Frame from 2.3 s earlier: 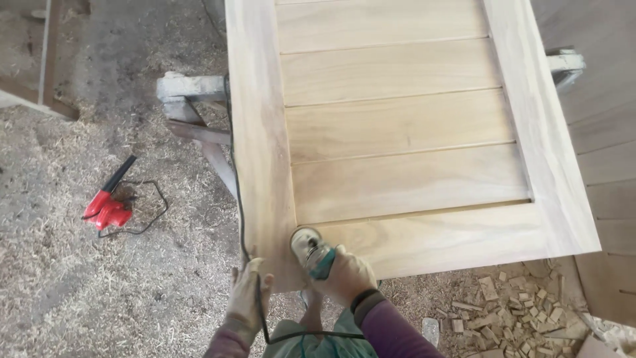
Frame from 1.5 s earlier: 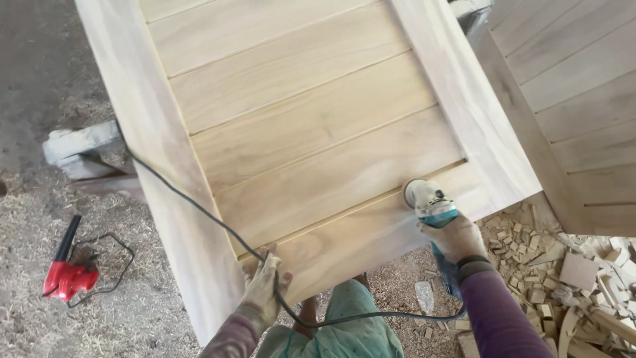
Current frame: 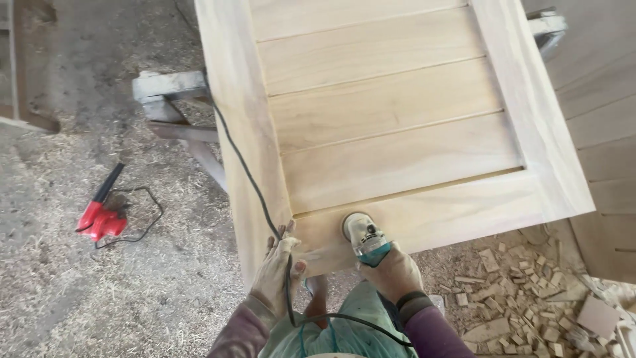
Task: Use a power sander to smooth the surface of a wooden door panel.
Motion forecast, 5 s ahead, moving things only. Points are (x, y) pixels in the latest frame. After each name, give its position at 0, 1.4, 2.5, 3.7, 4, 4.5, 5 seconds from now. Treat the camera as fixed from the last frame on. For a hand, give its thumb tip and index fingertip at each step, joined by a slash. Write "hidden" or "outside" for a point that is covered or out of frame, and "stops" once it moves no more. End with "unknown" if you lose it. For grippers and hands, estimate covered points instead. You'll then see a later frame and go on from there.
teal and silver power sander: (375, 253) (444, 258) (516, 242) (350, 276) (317, 264) (398, 251) (361, 258)
black power cord: (270, 224) (279, 206) (287, 200) (247, 230) (246, 233) (255, 228) (248, 235)
left hand: (304, 259)/(297, 242) (322, 258)/(306, 238) (335, 251)/(318, 237) (277, 265)/(273, 253) (275, 263)/(270, 254) (291, 261)/(281, 253) (280, 262)/(270, 253)
right hand: (360, 264)/(385, 254) (433, 268)/(449, 260) (496, 245)/(508, 251) (339, 286)/(362, 270) (314, 277)/(331, 259) (384, 260)/(399, 253) (345, 271)/(362, 257)

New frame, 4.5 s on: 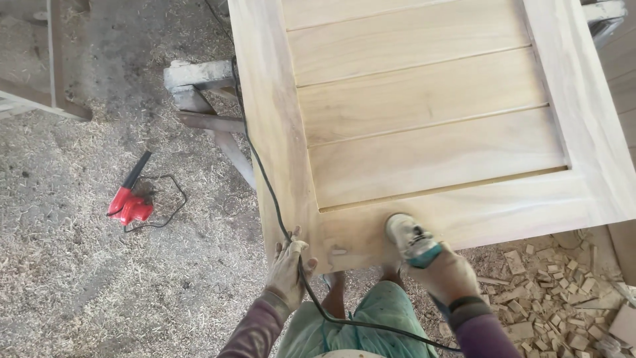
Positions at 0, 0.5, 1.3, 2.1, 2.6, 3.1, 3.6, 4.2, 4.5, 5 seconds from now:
teal and silver power sander: (424, 254) (386, 258) (387, 273) (382, 263) (351, 286) (383, 264) (370, 243) (484, 235) (448, 232) (329, 249)
black power cord: (280, 221) (273, 228) (263, 236) (266, 235) (265, 236) (266, 235) (286, 224) (310, 205) (295, 215) (254, 231)
left hand: (315, 256)/(304, 247) (303, 256)/(293, 247) (291, 258)/(281, 251) (292, 259)/(282, 251) (290, 258)/(282, 251) (293, 257)/(285, 250) (318, 257)/(303, 241) (350, 243)/(336, 226) (332, 250)/(321, 235) (277, 260)/(277, 246)
right hand: (410, 262)/(425, 255) (369, 270)/(387, 257) (376, 292)/(395, 271) (367, 276)/(389, 262) (344, 301)/(362, 278) (366, 277)/(388, 264) (359, 256)/(378, 243) (464, 243)/(479, 247) (430, 244)/(439, 239) (319, 266)/(341, 247)

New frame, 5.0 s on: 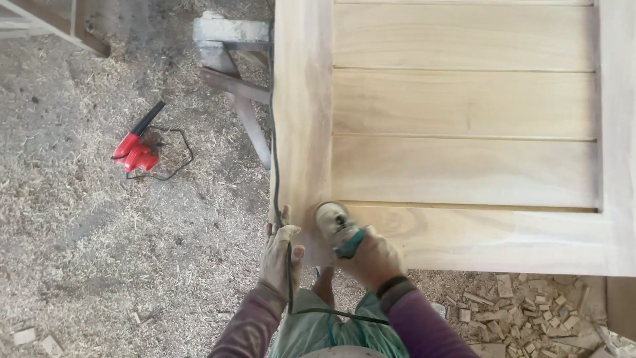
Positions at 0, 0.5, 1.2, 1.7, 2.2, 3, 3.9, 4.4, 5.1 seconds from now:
teal and silver power sander: (348, 242) (456, 251) (479, 244) (372, 230) (342, 253) (571, 277) (454, 252) (421, 283) (579, 304)
black power cord: (277, 211) (320, 203) (311, 202) (268, 210) (284, 203) (339, 195) (345, 219) (321, 208) (361, 197)
left hand: (298, 245)/(297, 230) (351, 241)/(340, 226) (340, 239)/(331, 226) (281, 247)/(286, 226) (298, 247)/(302, 225) (368, 239)/(359, 225) (379, 272)/(367, 255) (355, 259)/(336, 246) (398, 248)/(385, 235)
right hand: (335, 257)/(359, 242) (437, 260)/(457, 250) (457, 254)/(467, 249) (357, 242)/(383, 234) (338, 265)/(356, 250) (551, 282)/(562, 287) (451, 264)/(465, 248) (421, 303)/(434, 282) (556, 306)/(566, 299)

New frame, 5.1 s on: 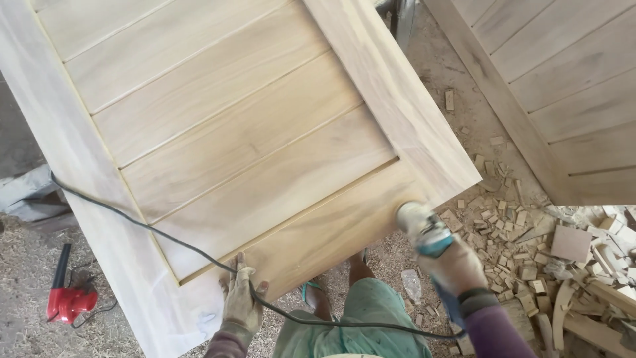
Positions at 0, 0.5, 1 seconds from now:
teal and silver power sander: (434, 243) (407, 231) (283, 293)
black power cord: (207, 256) (188, 273) (146, 315)
left hand: (267, 279)/(253, 273) (243, 302)/(233, 294) (189, 348)/(191, 328)
right hand: (416, 256)/(426, 242) (395, 247)/(405, 241) (279, 304)/(295, 279)

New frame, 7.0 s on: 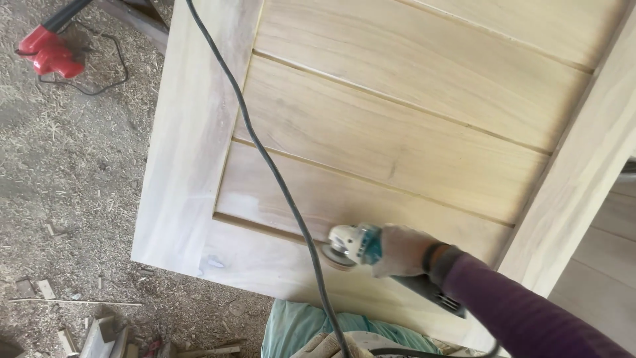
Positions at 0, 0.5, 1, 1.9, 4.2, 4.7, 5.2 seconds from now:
teal and silver power sander: (372, 248) (336, 234) (466, 279) (468, 288) (377, 245) (292, 216) (252, 217)
black power cord: hidden hidden (318, 209) (336, 208) hidden hidden (143, 182)
right hand: (379, 274)/(392, 248) (344, 260)/(357, 230) (480, 308)/(482, 280) (484, 318)/(480, 291) (386, 271)/(396, 249) (296, 240)/(319, 225) (257, 243)/(280, 224)

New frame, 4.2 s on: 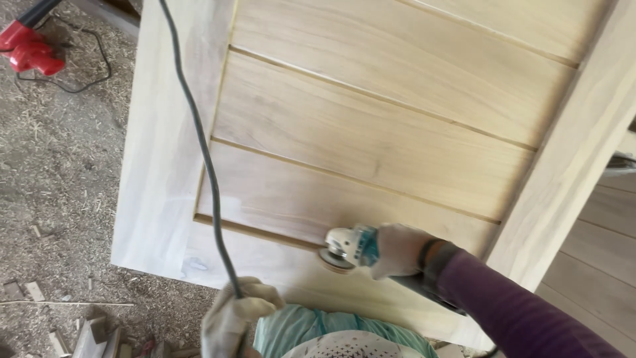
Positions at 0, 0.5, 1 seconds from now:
teal and silver power sander: (369, 249) (280, 223) (238, 227)
right hand: (378, 275)/(389, 251) (284, 249)/(308, 231) (244, 254)/(267, 232)

